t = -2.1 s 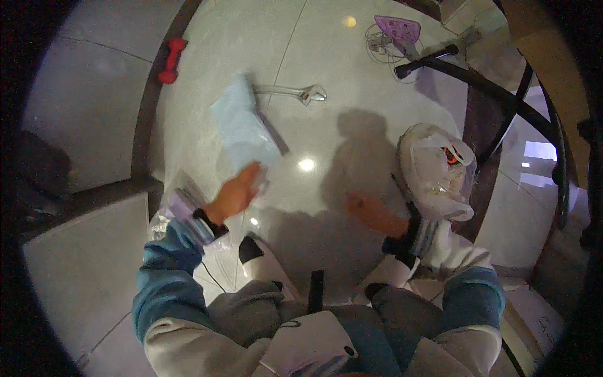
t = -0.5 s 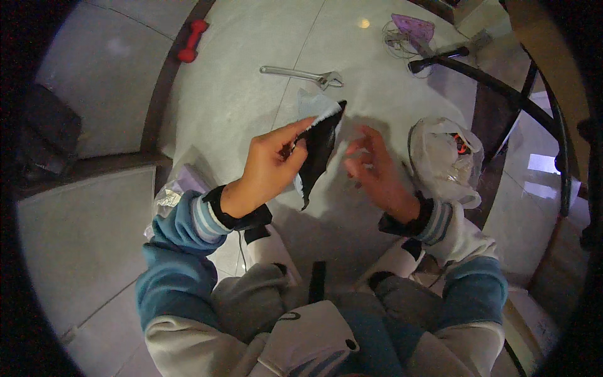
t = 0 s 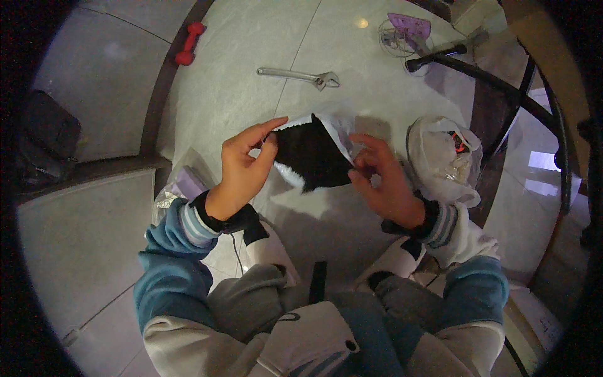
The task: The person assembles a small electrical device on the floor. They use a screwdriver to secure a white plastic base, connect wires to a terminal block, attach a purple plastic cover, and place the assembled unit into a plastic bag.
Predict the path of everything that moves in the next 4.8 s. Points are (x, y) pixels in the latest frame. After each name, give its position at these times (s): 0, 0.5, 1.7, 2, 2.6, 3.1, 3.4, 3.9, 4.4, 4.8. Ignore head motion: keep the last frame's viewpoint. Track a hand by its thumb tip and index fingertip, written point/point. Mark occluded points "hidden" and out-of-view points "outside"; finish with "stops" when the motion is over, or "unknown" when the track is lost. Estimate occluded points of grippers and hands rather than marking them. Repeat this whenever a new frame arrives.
light blue plastic mailer bag: (314, 151) (331, 173) (323, 128) (318, 127) (322, 126) (348, 131) (352, 135) (358, 126) (384, 109) (383, 97)
left hand: (272, 140)/(282, 121) (294, 171)/(317, 153) (272, 135)/(279, 120) (273, 131)/(277, 116) (282, 126)/(282, 116) (320, 137)/(324, 130) (320, 137)/(328, 132) (320, 134)/(330, 130) (307, 133)/(315, 129) (317, 135)/(320, 122)
right hand: (357, 171)/(357, 139) (356, 160)/(346, 151) (394, 119)/(389, 112) (389, 125)/(385, 113) (381, 131)/(377, 124) (382, 124)/(381, 116) (378, 126)/(374, 119) (395, 125)/(394, 119) (430, 112)/(427, 105) (454, 95)/(448, 92)

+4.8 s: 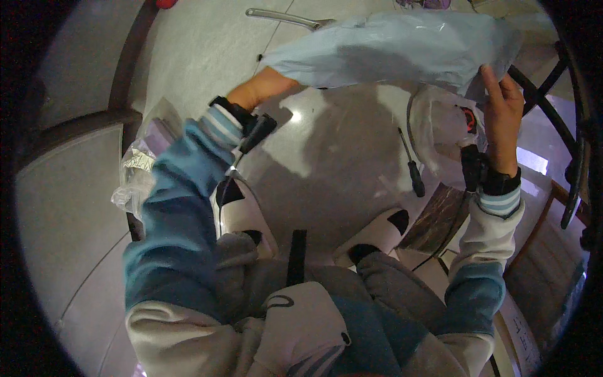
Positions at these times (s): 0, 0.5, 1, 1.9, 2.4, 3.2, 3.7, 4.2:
light blue plastic mailer bag: (400, 52) (273, 63) (286, 60) (281, 108) (293, 54) (265, 57) (259, 66) (260, 71)
left hand: (311, 84)/(315, 69) (215, 68)/(226, 24) (240, 96)/(243, 37) (210, 61)/(216, 37) (240, 65)/(251, 35) (185, 55)/(196, 49) (174, 65)/(187, 63) (165, 66)/(166, 50)
right hand: (485, 71)/(477, 66) (403, 60)/(407, 45) (295, 94)/(324, 47) (345, 71)/(337, 84) (343, 79)/(337, 78) (349, 68)/(339, 73) (340, 77)/(331, 80) (359, 71)/(358, 86)

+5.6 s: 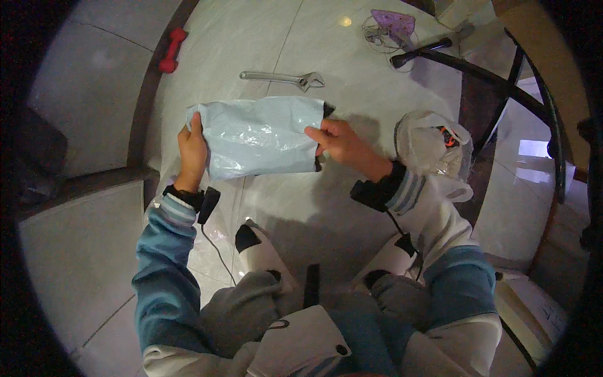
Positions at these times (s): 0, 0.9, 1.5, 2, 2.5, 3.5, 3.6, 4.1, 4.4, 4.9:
light blue plastic mailer bag: (259, 136) (248, 143) (241, 132) (248, 132) (254, 131) (251, 130) (251, 130) (261, 137) (245, 132) (240, 127)
purple plastic device with grey strap and wires: (392, 26) (392, 26) (392, 26) (393, 22) (397, 30) (339, 66) (330, 68) (320, 67) (292, 98) (288, 105)
left hand: (197, 114)/(206, 121) (225, 150)/(220, 122) (218, 139)/(215, 116) (228, 140)/(226, 119) (233, 137)/(233, 116) (241, 129)/(233, 108) (241, 129)/(234, 108) (248, 124)/(241, 107) (245, 125)/(238, 110) (241, 124)/(234, 108)
right hand: (306, 134)/(318, 144) (331, 145)/(319, 138) (396, 51)/(401, 22) (389, 50)/(392, 29) (393, 48)/(395, 44) (390, 81)/(379, 55) (383, 84)/(370, 59) (369, 88)/(358, 67) (340, 136)/(337, 131) (339, 142)/(336, 136)

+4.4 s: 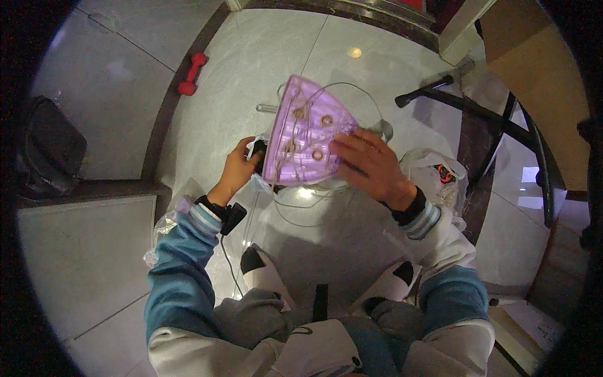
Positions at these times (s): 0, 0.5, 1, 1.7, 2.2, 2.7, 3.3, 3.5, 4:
light blue plastic mailer bag: (259, 160) (256, 156) (275, 164) (226, 169) (238, 130) (226, 125) (232, 102) (287, 103) (219, 116)
purple plastic device with grey strap and wires: (309, 135) (305, 141) (302, 133) (293, 151) (289, 160) (272, 164) (335, 118) (331, 163) (282, 128)
left hand: (260, 154)/(254, 139) (257, 153)/(250, 137) (261, 148)/(255, 137) (264, 141)/(261, 141) (257, 126)/(259, 137) (234, 124)/(234, 137) (252, 134)/(240, 138) (320, 175)/(326, 148) (252, 125)/(266, 104)
right hand: (348, 170)/(346, 166) (347, 175)/(345, 170) (334, 159)/(344, 141) (315, 167)/(324, 146) (324, 172)/(309, 138) (295, 187)/(296, 154) (348, 127)/(352, 109) (335, 131)/(330, 113) (343, 158)/(314, 136)

